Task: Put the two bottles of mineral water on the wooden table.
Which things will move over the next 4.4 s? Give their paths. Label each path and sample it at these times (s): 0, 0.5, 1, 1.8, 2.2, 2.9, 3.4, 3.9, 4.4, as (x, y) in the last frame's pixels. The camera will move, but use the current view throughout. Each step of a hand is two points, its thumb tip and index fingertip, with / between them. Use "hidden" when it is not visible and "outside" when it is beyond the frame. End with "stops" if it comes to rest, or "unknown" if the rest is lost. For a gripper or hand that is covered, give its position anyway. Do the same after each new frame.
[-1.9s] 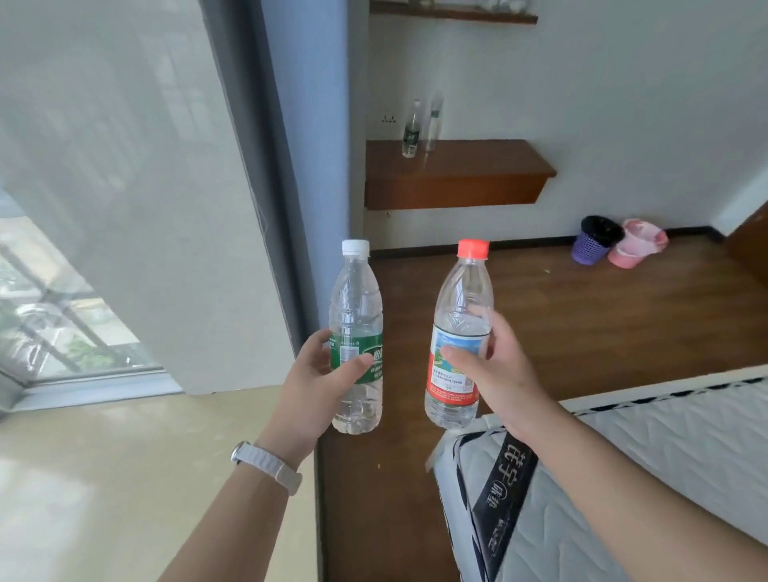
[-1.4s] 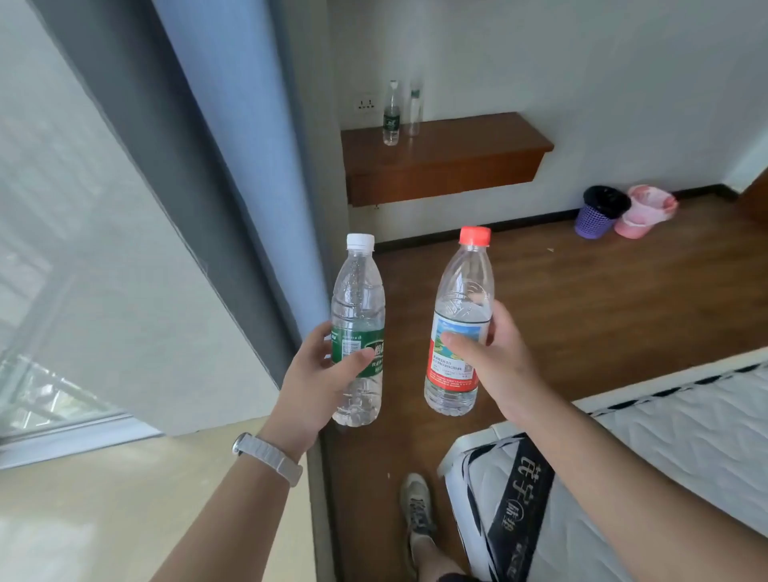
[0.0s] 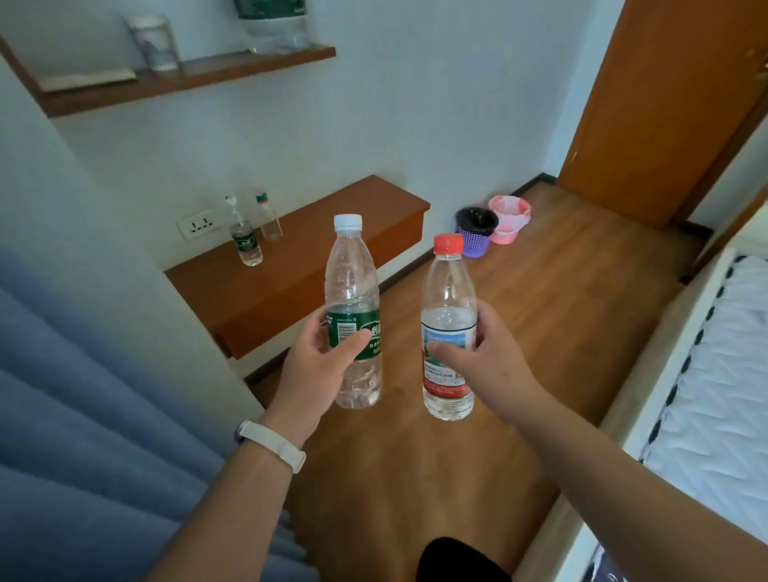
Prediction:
green-label water bottle with white cap: (353, 316) (357, 241) (399, 179) (328, 171) (303, 176) (294, 210) (306, 214) (310, 222) (311, 216)
red-capped water bottle with red label: (449, 329) (438, 255) (460, 196) (389, 172) (361, 177) (337, 209) (339, 214) (343, 217) (337, 215)
left hand: (367, 330)/(351, 305) (370, 245)/(354, 240) (414, 180)/(394, 177) (341, 171)/(325, 169) (315, 177)/(300, 173) (310, 212)/(289, 210) (323, 220)/(300, 211) (327, 225)/(304, 221) (315, 211)/(296, 203)
right hand: (428, 343)/(447, 304) (429, 250)/(443, 224) (459, 185)/(467, 166) (378, 163)/(384, 150) (348, 168)/(355, 155) (332, 204)/(331, 187) (333, 209)/(333, 193) (339, 211)/(336, 196) (352, 191)/(348, 184)

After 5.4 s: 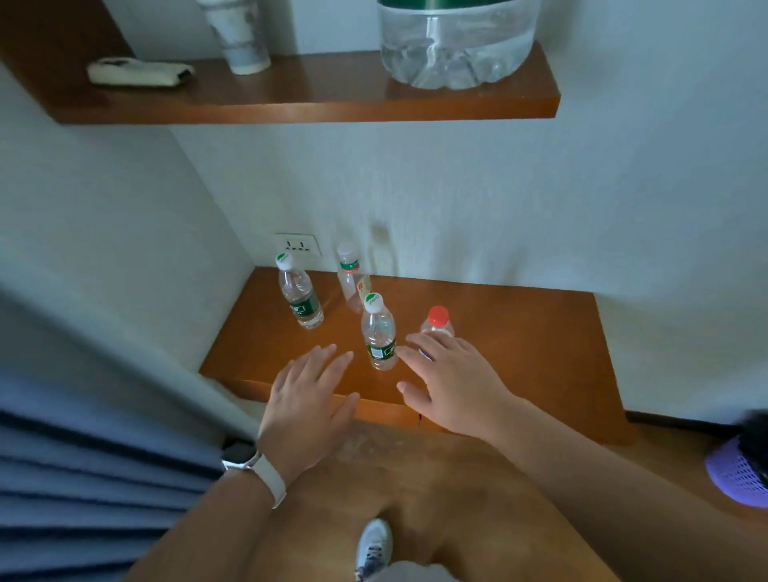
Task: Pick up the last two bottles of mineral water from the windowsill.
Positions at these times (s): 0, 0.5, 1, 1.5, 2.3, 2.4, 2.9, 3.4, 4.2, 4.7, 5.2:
left hand: (357, 389)/(349, 348) (177, 518)/(156, 483) outside unknown
right hand: (399, 382)/(399, 353) (270, 454)/(260, 412) outside outside unknown

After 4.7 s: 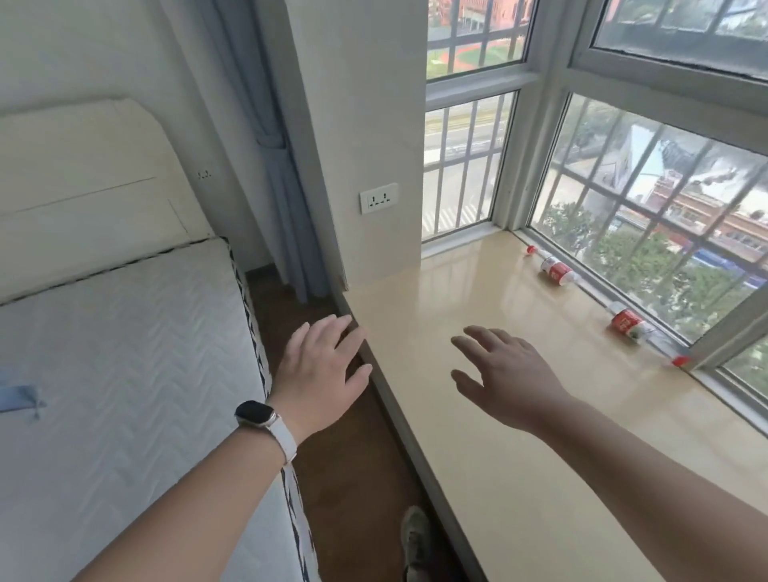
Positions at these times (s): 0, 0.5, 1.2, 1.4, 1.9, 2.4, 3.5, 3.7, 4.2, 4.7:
red-capped water bottle with red label: (553, 268) (553, 268) (553, 268) (553, 268) (553, 268) (553, 268) (548, 266) (543, 272) (536, 276) (522, 249)
red-capped water bottle with red label: (642, 332) (642, 332) (642, 332) (642, 332) (642, 332) (642, 332) (639, 336) (631, 339) (596, 325) (575, 299)
left hand: (363, 366)/(357, 341) (418, 279)/(412, 264) (494, 234)/(499, 224) (493, 220)/(502, 213) (503, 205)/(513, 205) (544, 236)/(551, 235) (550, 277)/(564, 267) (545, 281)/(561, 275) (539, 287)/(550, 275) (527, 262)/(538, 244)
right hand: (454, 374)/(456, 342) (482, 284)/(485, 272) (552, 263)/(566, 251) (541, 251)/(558, 242) (537, 240)/(558, 236) (581, 271)/(600, 267) (623, 335)/(639, 326) (616, 335)/(631, 326) (581, 319)/(605, 317) (561, 291)/(586, 292)

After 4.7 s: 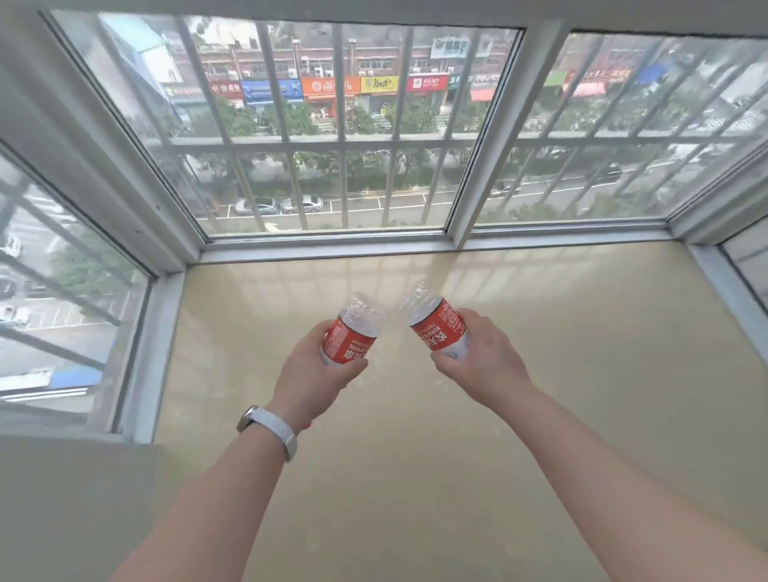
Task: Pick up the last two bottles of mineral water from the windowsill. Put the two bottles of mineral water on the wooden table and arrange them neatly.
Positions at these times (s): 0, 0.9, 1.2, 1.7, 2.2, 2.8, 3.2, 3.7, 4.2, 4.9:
red-capped water bottle with red label: (340, 354) (548, 546) outside outside outside outside outside outside hidden hidden
red-capped water bottle with red label: (451, 342) outside outside outside outside outside outside hidden hidden hidden
left hand: (366, 362)/(351, 330) (595, 568)/(579, 500) outside/(721, 528) outside outside outside outside outside unknown
right hand: (437, 353)/(448, 322) outside outside outside outside outside unknown

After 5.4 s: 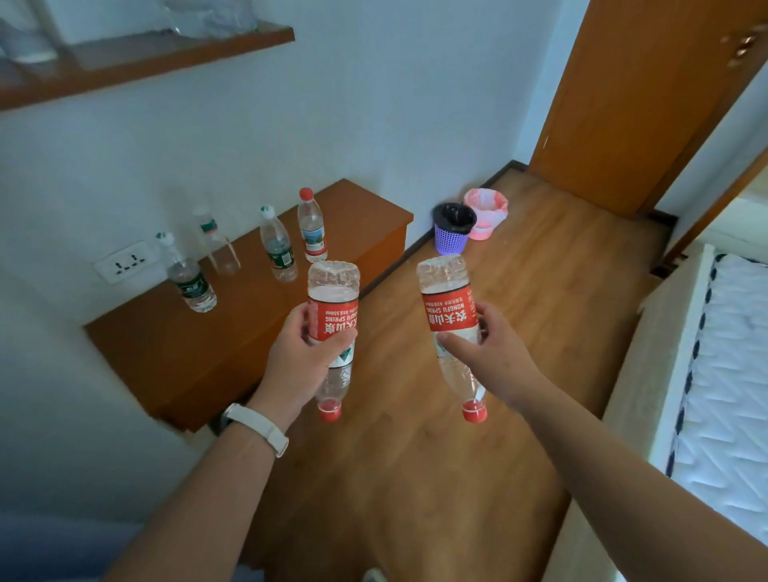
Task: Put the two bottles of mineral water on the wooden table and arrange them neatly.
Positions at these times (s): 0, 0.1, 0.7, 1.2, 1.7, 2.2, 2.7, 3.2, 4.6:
red-capped water bottle with red label: (332, 336) (326, 326) (345, 247) (402, 183) (383, 169) (357, 161) (349, 178) (347, 191) (344, 205)
red-capped water bottle with red label: (455, 335) (447, 323) (435, 238) (468, 178) (440, 169) (400, 155) (386, 166) (378, 176) (369, 182)
left hand: (353, 328)/(327, 302) (346, 318)/(322, 294) (361, 244)/(340, 228) (412, 181)/(388, 171) (393, 167)/(374, 163) (366, 154)/(350, 154) (357, 173)/(340, 176) (347, 187)/(331, 198) (338, 207)/(322, 221)
right hand: (438, 333)/(462, 301) (431, 320)/(455, 290) (421, 236)/(436, 219) (458, 175)/(464, 165) (429, 169)/(436, 161) (390, 155)/(396, 148) (376, 165)/(380, 161) (371, 177)/(369, 177) (375, 184)/(357, 180)

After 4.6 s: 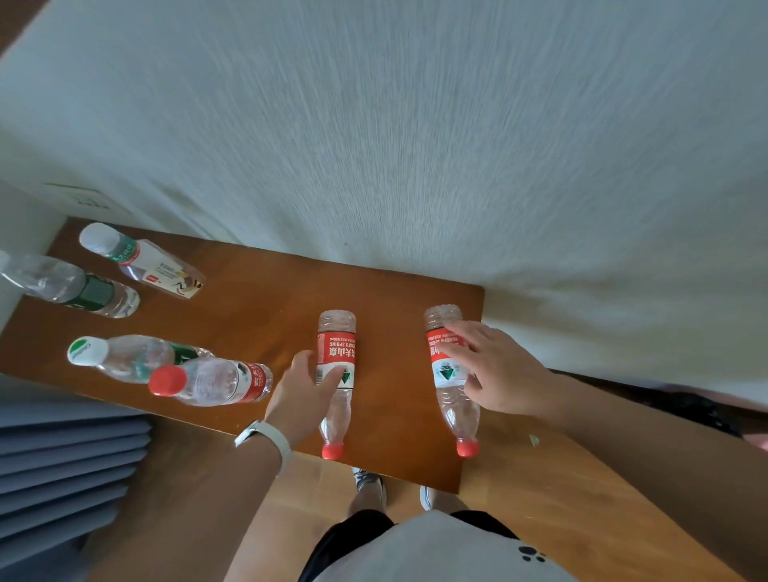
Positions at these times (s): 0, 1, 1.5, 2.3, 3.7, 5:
red-capped water bottle with red label: (336, 380) (340, 379) (366, 340) (351, 253) (357, 255) (357, 255)
red-capped water bottle with red label: (452, 377) (451, 358) (469, 327) (441, 269) (419, 266) (419, 266)
left hand: (342, 364)/(314, 349) (315, 411)/(345, 374) (361, 366)/(350, 319) (370, 277)/(349, 249) (348, 318)/(329, 281) (157, 462)/(127, 424)
right hand: (469, 382)/(442, 347) (465, 384)/(468, 341) (455, 350)/(475, 326) (416, 295)/(446, 266) (413, 332)/(432, 304) (272, 432)/(271, 382)

